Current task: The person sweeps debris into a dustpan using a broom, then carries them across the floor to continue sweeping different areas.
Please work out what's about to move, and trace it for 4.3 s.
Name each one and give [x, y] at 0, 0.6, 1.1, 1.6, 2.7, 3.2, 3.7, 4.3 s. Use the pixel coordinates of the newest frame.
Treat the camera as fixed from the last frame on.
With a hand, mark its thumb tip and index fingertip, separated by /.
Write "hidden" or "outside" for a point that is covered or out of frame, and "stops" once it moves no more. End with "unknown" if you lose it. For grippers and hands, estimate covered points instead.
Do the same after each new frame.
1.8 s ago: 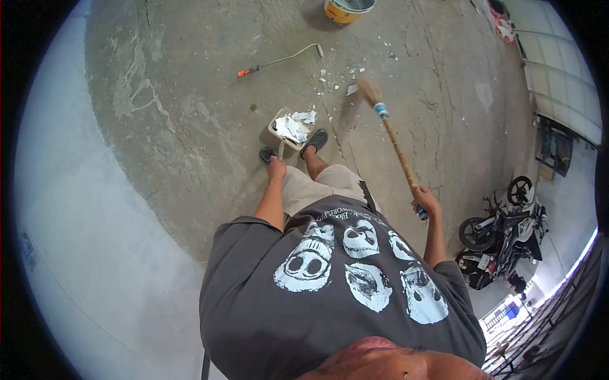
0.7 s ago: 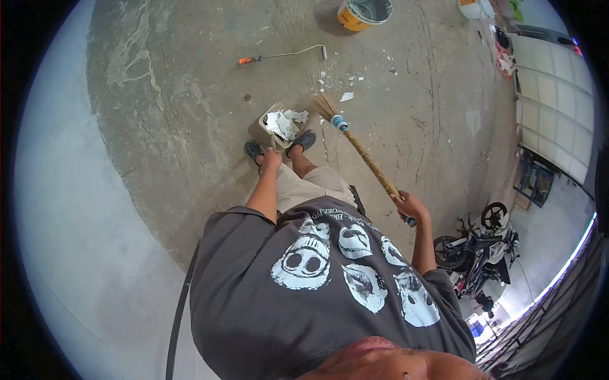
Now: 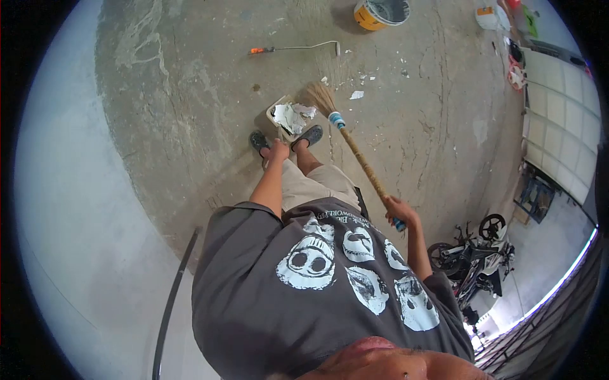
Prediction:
straw broom with wooden handle and blue bands: [349, 141] [371, 130] [340, 152] [374, 129] [343, 163] [403, 141] [370, 147] [352, 147]
right hand: [386, 196]/[385, 206] [414, 199]/[409, 205] [393, 205]/[392, 212] [400, 194]/[399, 200] [387, 221]/[391, 227] [428, 203]/[427, 210] [398, 204]/[402, 207] [375, 196]/[383, 192]

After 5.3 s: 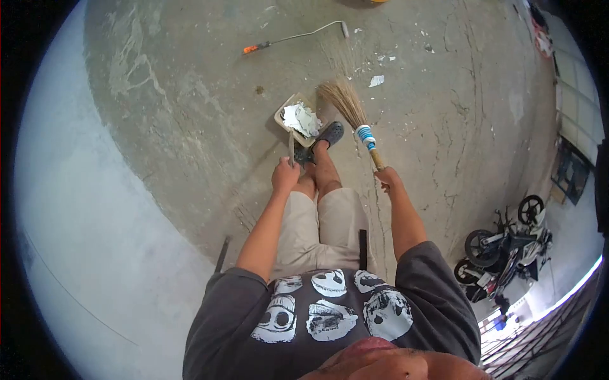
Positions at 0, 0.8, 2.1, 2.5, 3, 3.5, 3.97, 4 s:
straw broom with wooden handle and blue bands: [373, 152] [395, 159] [405, 165] [418, 133] [370, 179] [386, 163] [365, 177] [365, 178]
beige long-handled dustpan: [298, 123] [299, 129] [313, 129] [316, 128] [312, 128] [312, 130] [306, 130] [306, 130]
left hand: [295, 163]/[287, 159] [286, 172]/[280, 168] [292, 170]/[288, 167] [293, 167]/[288, 164] [298, 162]/[291, 159] [295, 165]/[288, 161] stops
right hand: [375, 174]/[381, 177] [387, 168]/[389, 175] [411, 181]/[415, 187] [412, 145]/[414, 154] [377, 195]/[381, 196] [389, 181]/[394, 182] [372, 193]/[378, 191] [373, 196]/[380, 194]

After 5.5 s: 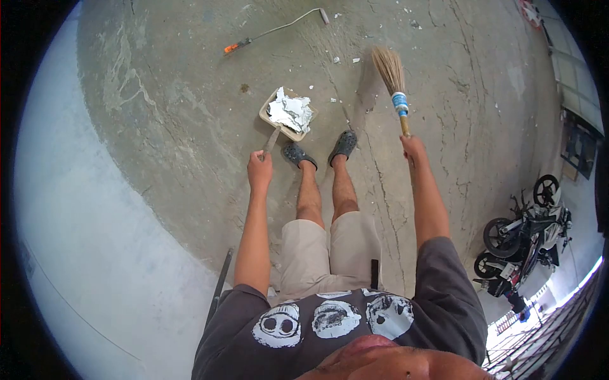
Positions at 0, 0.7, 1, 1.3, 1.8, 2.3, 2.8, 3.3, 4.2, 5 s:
straw broom with wooden handle and blue bands: [403, 121] [387, 147] [377, 122] [353, 178] [399, 170] [366, 142] [346, 178] [372, 193] [300, 182] [283, 182]
beige long-handled dustpan: [285, 116] [282, 113] [284, 112] [278, 109] [279, 112] [260, 123] [255, 127] [254, 128] [233, 134] [230, 132]
left hand: [267, 153]/[261, 152] [270, 149]/[263, 148] [270, 148]/[263, 147] [270, 149]/[263, 148] [240, 164]/[238, 160] [230, 169]/[228, 165] [235, 171]/[231, 169] [217, 184]/[215, 177] [213, 176]/[209, 167] [218, 171]/[212, 162]
right hand: [399, 136]/[404, 145] [389, 167]/[396, 171] [378, 143]/[385, 148] [364, 199]/[371, 201] [402, 190]/[409, 195] [370, 161]/[377, 165] [356, 200]/[364, 202] [374, 215]/[380, 219] [316, 209]/[324, 201] [296, 205]/[301, 197]

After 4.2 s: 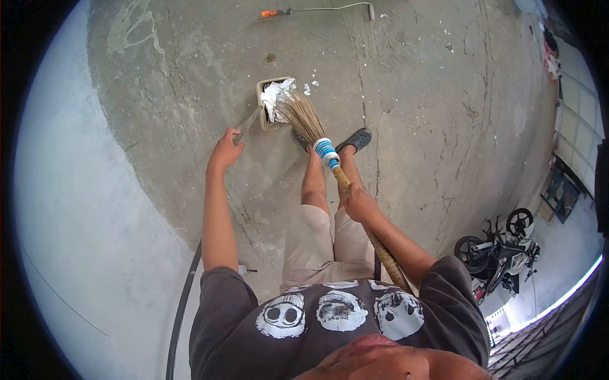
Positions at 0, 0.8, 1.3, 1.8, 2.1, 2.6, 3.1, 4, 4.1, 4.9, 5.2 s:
straw broom with wooden handle and blue bands: [337, 170] [317, 166] [375, 144] [368, 132] [325, 166] [363, 161] [336, 165] [321, 126] [307, 119] [300, 174] [349, 139]
beige long-handled dustpan: [274, 104] [274, 101] [274, 104] [274, 106] [270, 105] [270, 108] [266, 108] [233, 132] [232, 136] [241, 163] [246, 155]
left hand: [241, 144]/[236, 133] [251, 140]/[243, 129] [238, 139]/[233, 131] [228, 149]/[227, 143] [229, 146]/[229, 141] [229, 147]/[227, 141] [227, 148]/[225, 142] [221, 214]/[218, 205] [221, 217]/[219, 209] [236, 221]/[235, 215] [241, 224]/[238, 216]
right hand: [349, 199]/[356, 193] [328, 191]/[333, 185] [378, 172]/[385, 170] [369, 156]/[376, 153] [335, 179]/[340, 173] [363, 186]/[371, 181] [342, 190]/[348, 184] [331, 150]/[339, 144] [319, 141]/[327, 133] [312, 194]/[316, 184] [357, 164]/[366, 162]

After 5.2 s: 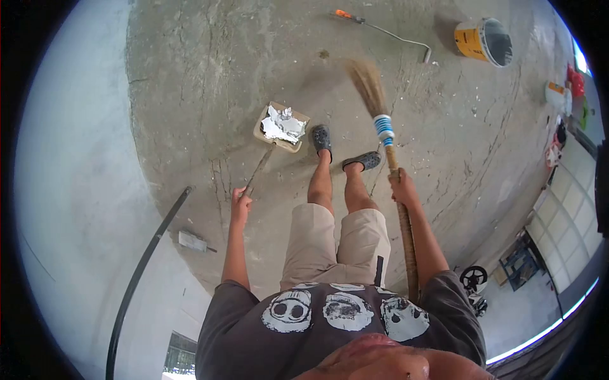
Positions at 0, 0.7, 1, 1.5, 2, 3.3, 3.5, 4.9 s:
straw broom with wooden handle and blue bands: [390, 151] [400, 150] [404, 174] [409, 171] [438, 169] [439, 217] [438, 215] [418, 195]
beige long-handled dustpan: [280, 128] [366, 104] [370, 111] [384, 112] [387, 114] [410, 125] [415, 127] [422, 127]
left hand: [248, 198]/[247, 189] [325, 159]/[321, 150] [347, 156]/[338, 149] [364, 146]/[355, 141] [366, 142]/[357, 137] [370, 147]/[367, 136] [378, 147]/[375, 134] [407, 152]/[400, 139]
right hand: [392, 174]/[396, 175] [397, 164]/[398, 166] [405, 194]/[407, 193] [408, 184]/[409, 186] [433, 181]/[432, 185] [436, 220]/[436, 218] [436, 217]/[435, 215] [414, 210]/[421, 199]

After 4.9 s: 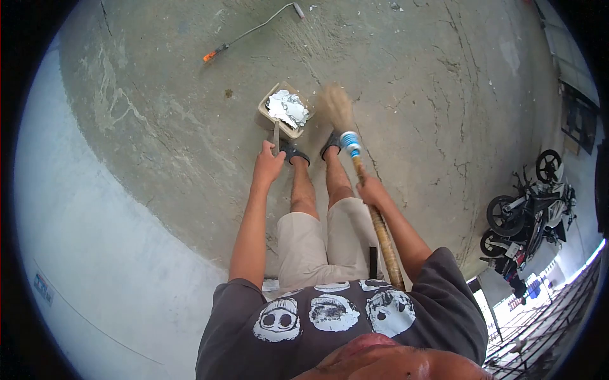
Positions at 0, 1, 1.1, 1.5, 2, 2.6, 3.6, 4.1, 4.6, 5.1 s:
straw broom with wooden handle and blue bands: [358, 162] [341, 163] [341, 152] [329, 139] [360, 151] [361, 157] [353, 184] [353, 188] [310, 192] [343, 182]
beige long-handled dustpan: [284, 111] [272, 112] [271, 114] [270, 113] [268, 115] [263, 123] [259, 128] [257, 129] [253, 130] [252, 129]
left hand: [282, 153]/[271, 145] [283, 153]/[271, 146] [283, 154]/[271, 147] [283, 156]/[270, 150] [282, 155]/[271, 148] [251, 175]/[244, 167] [246, 178]/[239, 169] [252, 173]/[243, 164] [254, 172]/[244, 163] [257, 170]/[247, 161]
right hand: [362, 183]/[367, 163] [350, 189]/[350, 166] [350, 178]/[350, 153] [334, 161]/[334, 141] [363, 178]/[368, 155] [361, 179]/[368, 160] [352, 205]/[356, 186] [354, 211]/[359, 190] [319, 213]/[319, 192] [345, 204]/[348, 183]

